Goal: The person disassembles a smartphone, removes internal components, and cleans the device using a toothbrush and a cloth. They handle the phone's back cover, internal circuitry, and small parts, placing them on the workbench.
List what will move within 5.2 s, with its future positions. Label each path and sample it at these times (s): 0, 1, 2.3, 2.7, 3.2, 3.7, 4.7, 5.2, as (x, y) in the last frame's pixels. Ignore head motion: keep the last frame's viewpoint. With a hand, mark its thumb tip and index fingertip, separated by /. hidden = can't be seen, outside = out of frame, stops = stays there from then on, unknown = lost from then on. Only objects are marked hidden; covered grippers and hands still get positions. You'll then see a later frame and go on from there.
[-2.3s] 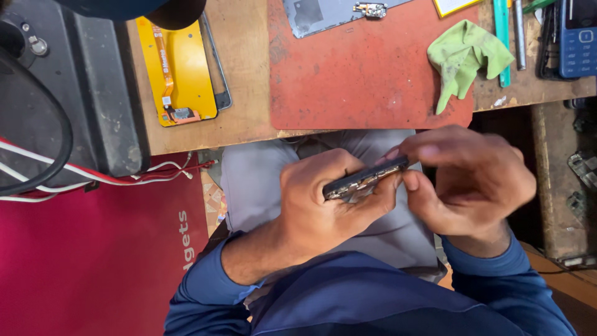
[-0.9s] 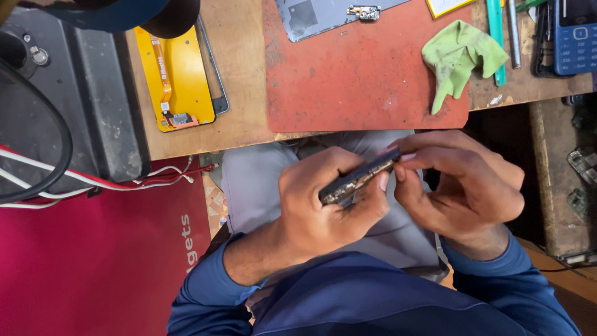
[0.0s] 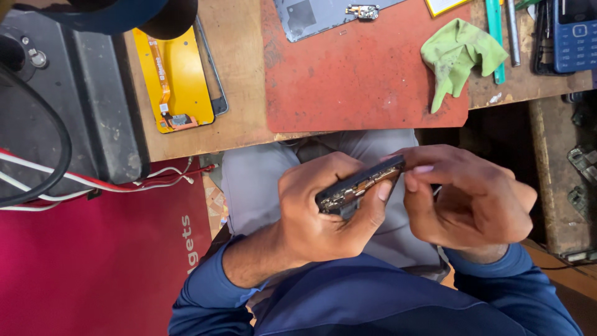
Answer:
opened smartphone chassis: (360, 185) (369, 203) (352, 193) (349, 189) (352, 181) (363, 184) (372, 188) (379, 197)
left hand: (386, 183)/(368, 181) (379, 181)/(366, 178) (362, 173)/(353, 166) (356, 162)/(349, 155) (372, 171)/(359, 165) (378, 170)/(367, 168) (391, 183)/(373, 181) (392, 186)/(376, 179)
right hand: (408, 166)/(431, 156) (398, 165)/(407, 167) (411, 169)/(428, 147) (404, 161)/(405, 144) (400, 158)/(407, 143) (390, 164)/(463, 161) (403, 170)/(410, 153) (404, 175)/(410, 157)

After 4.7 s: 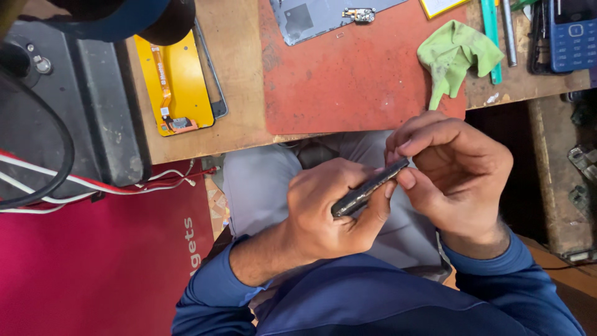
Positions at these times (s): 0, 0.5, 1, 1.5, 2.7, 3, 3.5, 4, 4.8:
opened smartphone chassis: (370, 188) (377, 196) (327, 162) (308, 144) (303, 147) (307, 154) (300, 116) (298, 102) (307, 89)
left hand: (389, 182)/(372, 180) (390, 185)/(374, 179) (310, 123)/(308, 122) (275, 103)/(277, 88) (273, 130)/(266, 140) (287, 147)/(272, 149) (265, 93)/(258, 89) (263, 72)/(259, 68) (264, 68)/(264, 53)
right hand: (400, 169)/(408, 152) (402, 175)/(407, 157) (471, 134)/(416, 113) (431, 149)/(389, 144) (395, 162)/(384, 159) (393, 159)/(387, 158) (399, 125)/(376, 131) (375, 109)/(368, 119) (374, 96)/(370, 110)

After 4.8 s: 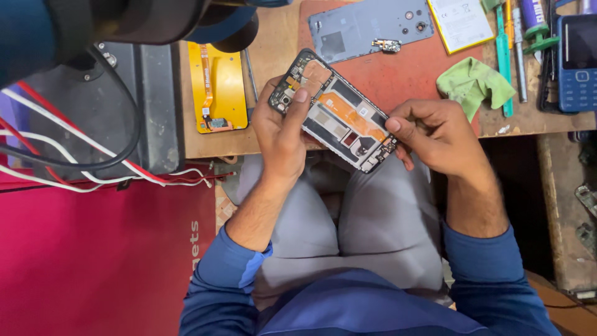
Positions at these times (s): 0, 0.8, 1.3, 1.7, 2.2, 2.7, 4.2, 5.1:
opened smartphone chassis: (334, 112) (342, 132) (307, 180) (309, 186) (340, 195) (346, 201) (303, 104) (338, 92)
green cloth: (472, 84) (472, 84) (472, 84) (462, 72) (431, 146) (397, 171) (509, 26) (509, 26)
small circuit board: (386, 46) (386, 46) (386, 46) (386, 46) (386, 46) (386, 46) (386, 50) (412, 88)
left hand: (302, 90)/(302, 79) (340, 106)/(338, 98) (311, 119)/(326, 156) (313, 139)/(325, 164) (349, 135)/(349, 172) (352, 143)/(359, 181) (295, 90)/(286, 56) (331, 105)/(300, 60)
right hand: (392, 124)/(387, 135) (418, 113)/(413, 116) (434, 104)/(436, 105) (441, 100)/(443, 89) (451, 129)/(461, 125) (383, 151)/(391, 144) (390, 62)/(397, 44) (336, 164)/(386, 81)

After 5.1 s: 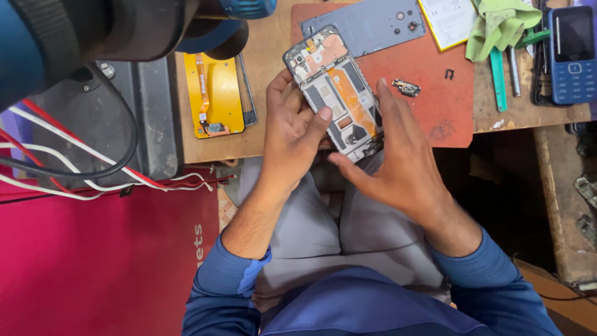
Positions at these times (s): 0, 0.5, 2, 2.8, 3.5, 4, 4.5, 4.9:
opened smartphone chassis: (336, 95) (370, 78) (311, 53) (341, 71) (299, 90) (267, 80) stops
yellow-backed display panel: (214, 91) (220, 83) (199, 88) (202, 71) (210, 97) stops
phone inner frame with black flap: (247, 91) (247, 91) (247, 91) (250, 84) (252, 86) (280, 95) (310, 74) (300, 81)
gray-blue phone back cover: (373, 26) (373, 26) (373, 26) (373, 26) (373, 26) (373, 26) (375, 36) (368, 42)
left hand: (329, 107)/(297, 64) (255, 94)/(186, 65) (196, 85)/(173, 68) (228, 83)/(222, 88) (206, 85)/(219, 75) (229, 91)/(247, 87) (276, 92)/(279, 81) (276, 92)/(274, 81)
right hand: (336, 165)/(383, 83) (371, 130)/(421, 70) (308, 89)/(345, 33) (340, 109)/(381, 62) (294, 122)/(327, 69) (283, 139)/(306, 92) (398, 51)/(406, 16) (400, 61)/(384, 4)

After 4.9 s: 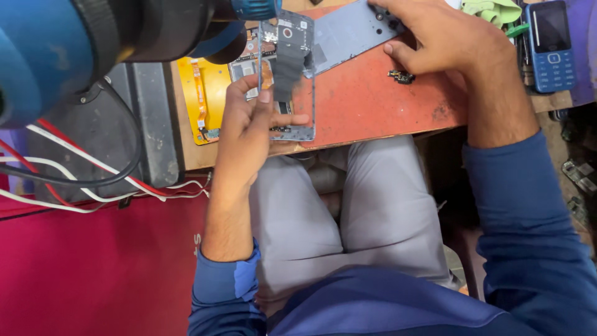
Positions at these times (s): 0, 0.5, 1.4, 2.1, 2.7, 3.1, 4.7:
yellow-backed display panel: (205, 96) (205, 96) (205, 96) (198, 80) (203, 79) (205, 87) (214, 97)
phone inner frame with black flap: (287, 75) (291, 60) (365, 86) (469, 59) (471, 73) (460, 75) (304, 62)
gray-blue phone back cover: (350, 33) (370, 34) (372, 80) (459, 62) (467, 73) (458, 73) (312, 62)
left hand: (265, 90)/(263, 79) (257, 80)/(266, 68) (329, 110)/(341, 105) (230, 98)/(188, 85) (229, 116)/(192, 92) (230, 120)/(168, 78) (340, 118)/(341, 99)
right hand: (384, 51)/outside (411, 74)/outside (415, 88)/(400, 61) (475, 61)/(481, 38) (473, 71)/(495, 38) (472, 69)/(486, 37) unknown

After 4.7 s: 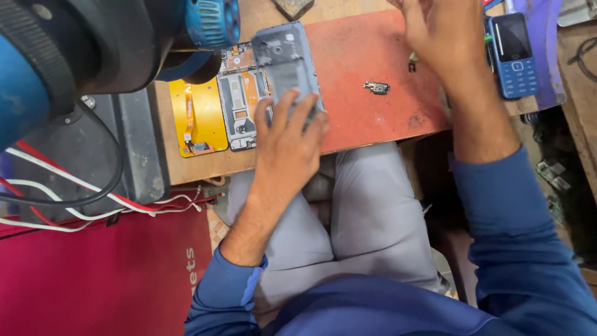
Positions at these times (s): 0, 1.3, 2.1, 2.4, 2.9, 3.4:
green cloth: hidden (320, 112) (423, 40) stops
white battery with yellow edges: hidden (328, 166) (327, 171) (336, 167) (348, 145) (348, 146)
grimy squeeze bottle with nozzle: hidden hidden hidden (464, 45) (444, 129) (432, 135)
left hand: (323, 131)/(323, 113) (326, 137)/(326, 130) (324, 143)/(322, 129) (347, 145)/(334, 119) (370, 162)/(337, 121) (367, 162)/(339, 119)

